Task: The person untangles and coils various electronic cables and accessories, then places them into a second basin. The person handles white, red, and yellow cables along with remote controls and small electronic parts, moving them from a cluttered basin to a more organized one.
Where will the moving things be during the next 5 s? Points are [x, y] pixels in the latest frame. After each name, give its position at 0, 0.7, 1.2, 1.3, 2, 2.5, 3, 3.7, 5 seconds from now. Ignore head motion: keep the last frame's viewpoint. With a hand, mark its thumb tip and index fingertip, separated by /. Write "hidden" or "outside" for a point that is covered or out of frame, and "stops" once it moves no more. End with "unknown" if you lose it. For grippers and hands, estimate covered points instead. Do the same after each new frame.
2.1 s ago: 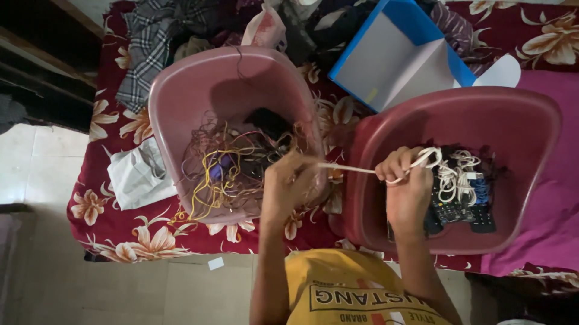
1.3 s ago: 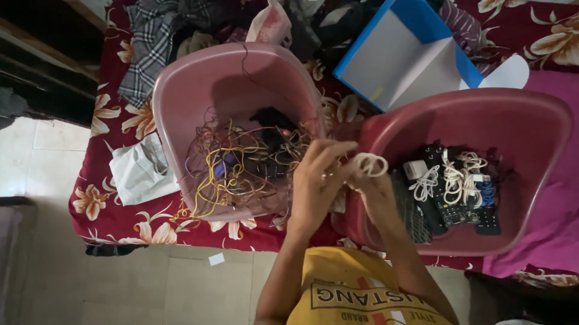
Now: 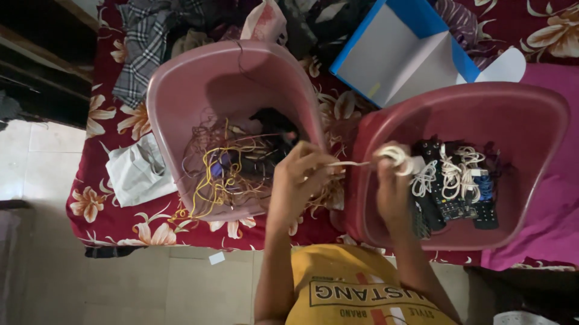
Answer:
white charging cable: [392, 159] [406, 159] [406, 155] [383, 165] [350, 173] [365, 172] [358, 203] [399, 161] [398, 162]
left hand: [332, 171]/[335, 160] [352, 176]/[353, 158] [342, 180]/[342, 169] [356, 176]/[354, 169] [350, 159]/[350, 157] [353, 172]/[361, 168] [358, 189]/[360, 181] [374, 175]/[382, 157] [401, 181]/[388, 160]
right hand: [387, 159]/[381, 158] [386, 160]/[382, 169] [395, 157]/[387, 154] [372, 171]/[366, 161] [357, 185]/[354, 172] [376, 182]/[380, 174] [362, 206]/[357, 186] [403, 171]/[391, 153] [397, 175]/[398, 154]

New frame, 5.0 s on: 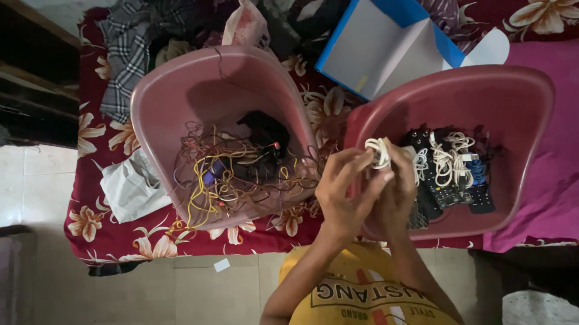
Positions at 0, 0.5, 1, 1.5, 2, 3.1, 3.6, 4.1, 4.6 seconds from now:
white charging cable: [377, 153] [371, 156] [379, 162] [435, 152] [445, 159] [423, 171] stops
thin red cable: [251, 151] [251, 151] [251, 151] [251, 151] [251, 151] [251, 151] [293, 147] [329, 129] [291, 159]
left hand: [386, 172]/[371, 152] [359, 160]/[358, 152] [373, 162]/[360, 145] [421, 173]/[417, 144] [419, 178]/[422, 160] [269, 156]/[263, 133] [296, 151]/[291, 133] [252, 154]/[248, 145] [285, 171]/[277, 142]
right hand: [384, 166]/[383, 145] [380, 165]/[379, 146] [385, 166]/[376, 151] [430, 172]/[438, 157] [439, 179]/[444, 168] [306, 168]/[299, 153] [316, 145]/[308, 141] [370, 125]/[364, 121] [302, 176]/[290, 150]

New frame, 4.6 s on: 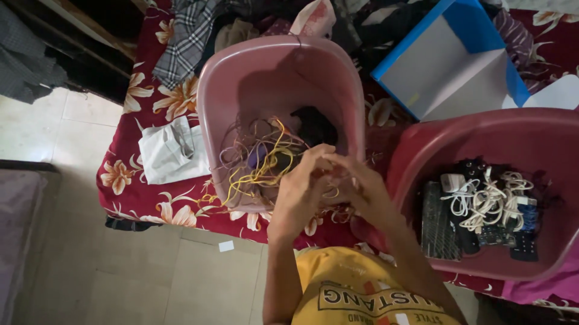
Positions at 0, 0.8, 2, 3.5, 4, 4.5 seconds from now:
thin red cable: [333, 167] [455, 179] [482, 206] [410, 167] [451, 180] [473, 156]
tangle of yellow and brown wires: [262, 168] [277, 183] [294, 191] [285, 178] [292, 174] [289, 157]
left hand: [329, 179]/[329, 148] [388, 201]/[391, 176] [368, 196]/[371, 189] [322, 136]/[317, 120] [336, 163]/[342, 150] [274, 153]/[264, 131]
right hand: [339, 186]/[332, 157] [472, 172]/[459, 175] [542, 204]/[541, 196] [410, 163]/[401, 162] [469, 188]/[456, 184] [505, 163]/[491, 156]

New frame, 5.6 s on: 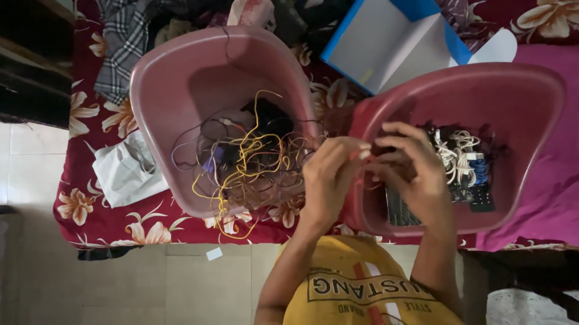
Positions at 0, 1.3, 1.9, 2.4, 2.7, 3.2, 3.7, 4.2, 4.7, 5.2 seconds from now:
thin red cable: [369, 158] [424, 168] [402, 152] [374, 160] [402, 144] [340, 163] [322, 136] [326, 152] [395, 140] [394, 157]
left hand: [360, 159]/[365, 145] [370, 177]/[376, 169] [342, 152]/[351, 140] [355, 165]/[362, 144] [349, 167]/[356, 155] [313, 134]/[325, 135] [318, 137]/[329, 140] [267, 132]/[268, 139] [353, 155]/[362, 146] [367, 180]/[378, 160]
right hand: [374, 167]/[376, 140] [489, 163]/[496, 165] [467, 144]/[467, 136] [394, 157]/[393, 144] [457, 138]/[447, 140] [360, 185]/[347, 183] [341, 177]/[341, 138] [371, 166]/[363, 174] [421, 133]/[407, 141] [399, 138]/[388, 143]

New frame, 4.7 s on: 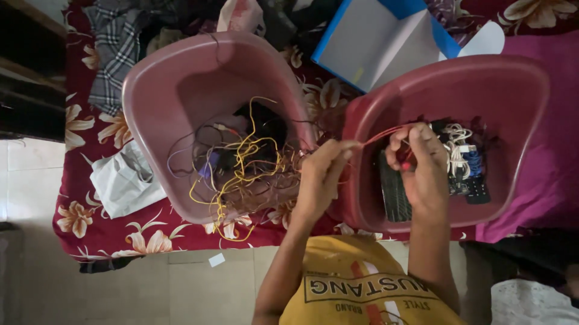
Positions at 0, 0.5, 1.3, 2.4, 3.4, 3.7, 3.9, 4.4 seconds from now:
thin red cable: [391, 138] [390, 155] [369, 153] [380, 135] [380, 139] [380, 135] [363, 136] [374, 159]
left hand: [350, 155]/[358, 145] [364, 179]/[374, 159] [355, 157]/[356, 150] [364, 159]/[359, 160] [357, 153]/[357, 140] [355, 156]/[361, 141] [358, 180]/[365, 165] [350, 165]/[359, 151]
right hand: [416, 131]/[403, 139] [395, 136]/[384, 141] [380, 145]/[361, 128] [387, 133]/[396, 131] [388, 141]/[369, 154] [388, 140]/[371, 144] [368, 146]/[360, 153] [386, 164]/[371, 166]

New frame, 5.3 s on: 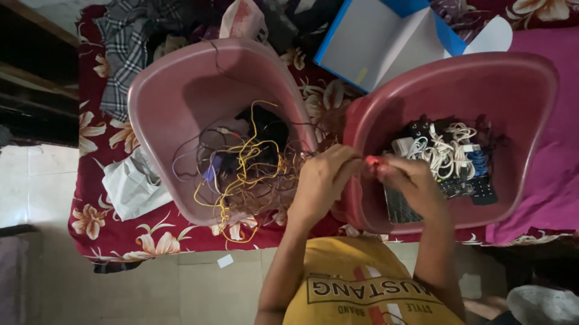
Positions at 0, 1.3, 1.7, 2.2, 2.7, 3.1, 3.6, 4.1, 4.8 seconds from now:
thin red cable: [373, 162] [358, 162] [379, 151] [372, 160] [358, 195] [372, 162] [367, 168] [390, 152] hidden
left hand: [358, 165]/[360, 157] [366, 184]/[379, 172] [383, 193]/[377, 190] [364, 160]/[364, 159] [368, 168]/[359, 165] [377, 196]/[385, 187] [383, 193]/[381, 188] [392, 200]/[393, 191] [381, 189]/[373, 176]
right hand: [383, 171]/[373, 169] [362, 172]/[358, 169] [388, 155]/[385, 162] [378, 170]/[378, 179] [368, 205]/[356, 195] [376, 175]/[376, 180] [377, 182]/[370, 181] [400, 163]/[393, 163] [374, 207]/[368, 200]

